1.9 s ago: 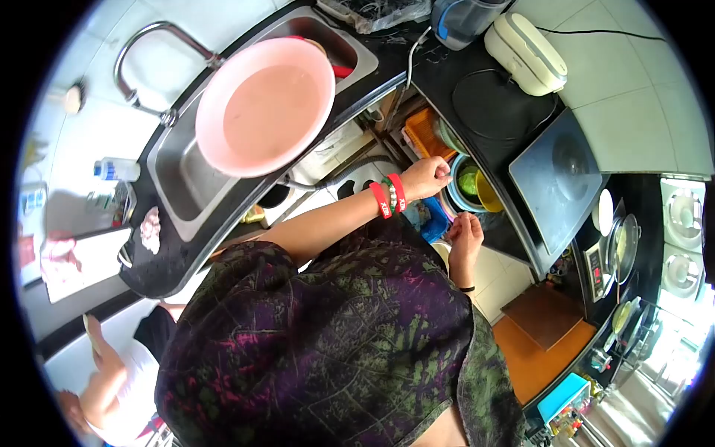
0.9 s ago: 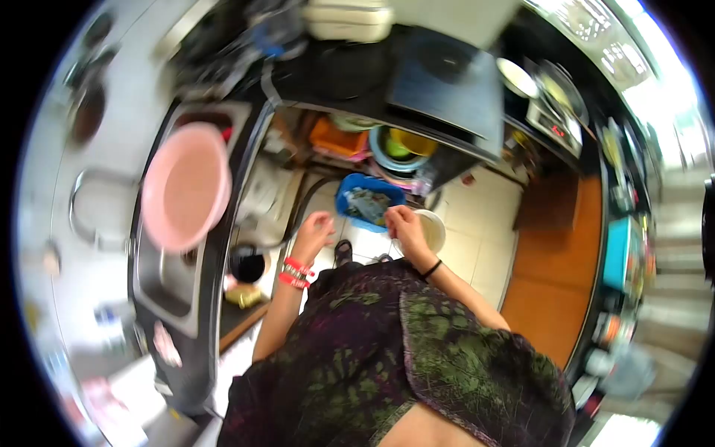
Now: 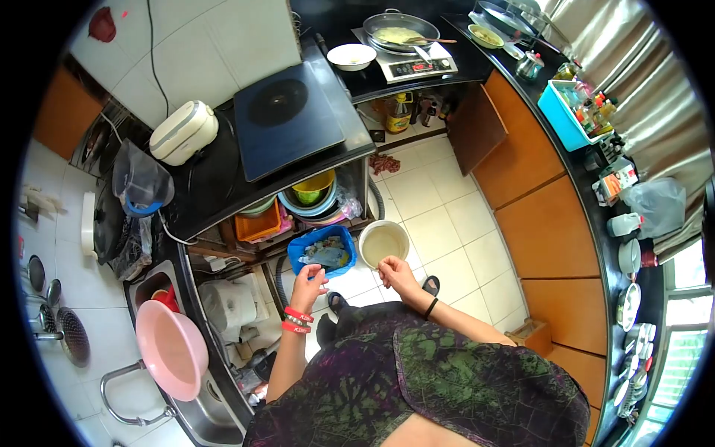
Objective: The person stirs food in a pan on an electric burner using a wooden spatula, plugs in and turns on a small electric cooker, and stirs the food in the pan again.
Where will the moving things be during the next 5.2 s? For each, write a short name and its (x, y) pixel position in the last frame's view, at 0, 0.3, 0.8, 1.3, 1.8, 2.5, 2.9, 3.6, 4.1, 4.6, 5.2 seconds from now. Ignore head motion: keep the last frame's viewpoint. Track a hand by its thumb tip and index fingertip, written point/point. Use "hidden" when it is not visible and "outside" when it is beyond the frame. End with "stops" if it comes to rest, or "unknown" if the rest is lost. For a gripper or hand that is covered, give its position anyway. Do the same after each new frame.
wooden spatula: (427, 40) (427, 40) (427, 40) (427, 40) (425, 39) (414, 38) (421, 20) (408, 33) (423, 39) (409, 37) (403, 35)
left hand: (323, 269)/(322, 267) (407, 249)/(401, 246) (434, 198)/(425, 194) (415, 149)/(406, 149) (420, 114)/(412, 118) (429, 47)/(428, 52) stops
right hand: (381, 260)/(380, 267) (453, 235)/(451, 241) (485, 177)/(483, 182) (475, 77)/(476, 78) (446, 39)/(441, 33) (427, 27)/(423, 29) (432, 13)/(428, 15) (424, 20)/(420, 23) (437, 26)/(433, 28) (423, 24)/(422, 28) (420, 25)/(416, 27)

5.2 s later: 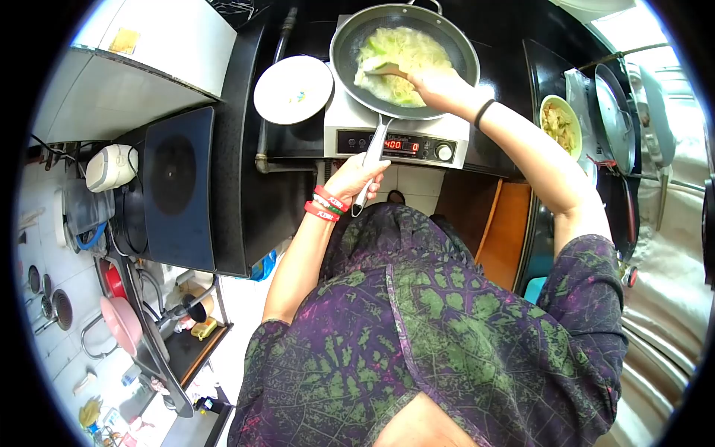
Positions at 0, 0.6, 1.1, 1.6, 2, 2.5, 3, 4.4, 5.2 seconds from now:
wooden spatula: (399, 73) (471, 89) (472, 62) (415, 51) (436, 56) (412, 57) (437, 76) (423, 71) (444, 78)
right hand: (420, 83)/(415, 81) (498, 93)/(494, 94) (491, 67)/(489, 65) (437, 64)/(431, 59) (450, 68)/(452, 69) (431, 73)/(431, 73) (452, 93)/(451, 89) (446, 86)/(448, 89) (476, 100)/(468, 84)

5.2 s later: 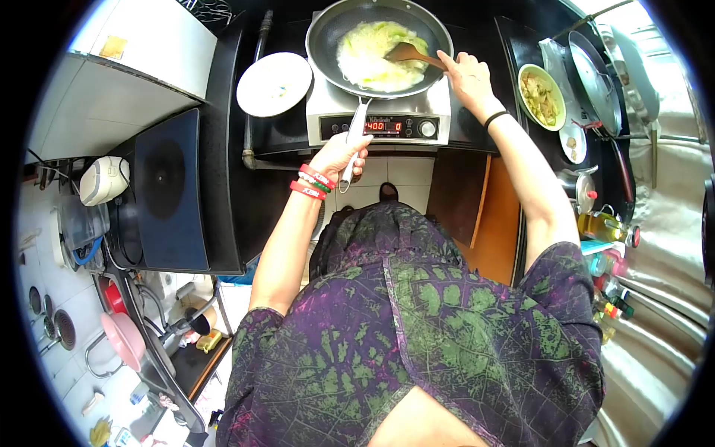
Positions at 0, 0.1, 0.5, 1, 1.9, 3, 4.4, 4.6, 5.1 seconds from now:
wooden spatula: (419, 56) (418, 59) (427, 67) (427, 67) (419, 58) (425, 55) (427, 44) (437, 74) (383, 38)
right hand: (451, 70)/(441, 56) (446, 84)/(441, 65) (431, 143)/(440, 127) (428, 136)/(432, 128) (450, 72)/(446, 65) (442, 56)/(440, 57) (458, 47)/(450, 44) (464, 70)/(455, 68) (398, 50)/(400, 53)

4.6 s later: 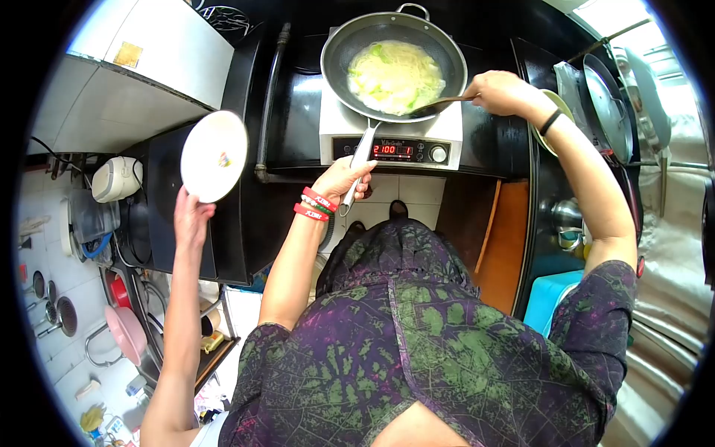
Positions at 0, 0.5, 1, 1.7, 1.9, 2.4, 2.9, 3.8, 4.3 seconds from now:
wooden spatula: (449, 101) (397, 60) (391, 80) (444, 80) (424, 64) (427, 93) (416, 85) (449, 77) (467, 77)
gray frying pan with steel handle: (393, 67) (391, 67) (391, 67) (400, 69) (408, 68) (399, 68) (402, 66) (394, 67) (397, 68)
left hand: (376, 163)/(366, 170) (376, 164)/(366, 170) (376, 164)/(368, 170) (377, 164)/(368, 170) (377, 164)/(368, 170) (374, 152)/(375, 158) (405, 131)/(411, 132) (377, 144)/(380, 155) (391, 152)/(390, 153)
right hand: (476, 100)/(467, 96) (411, 75)/(413, 77) (411, 84)/(407, 83) (464, 87)/(466, 88) (438, 83)/(438, 85) (451, 101)/(450, 100) (437, 123)/(442, 114) (475, 80)/(476, 79) (494, 105)/(486, 105)

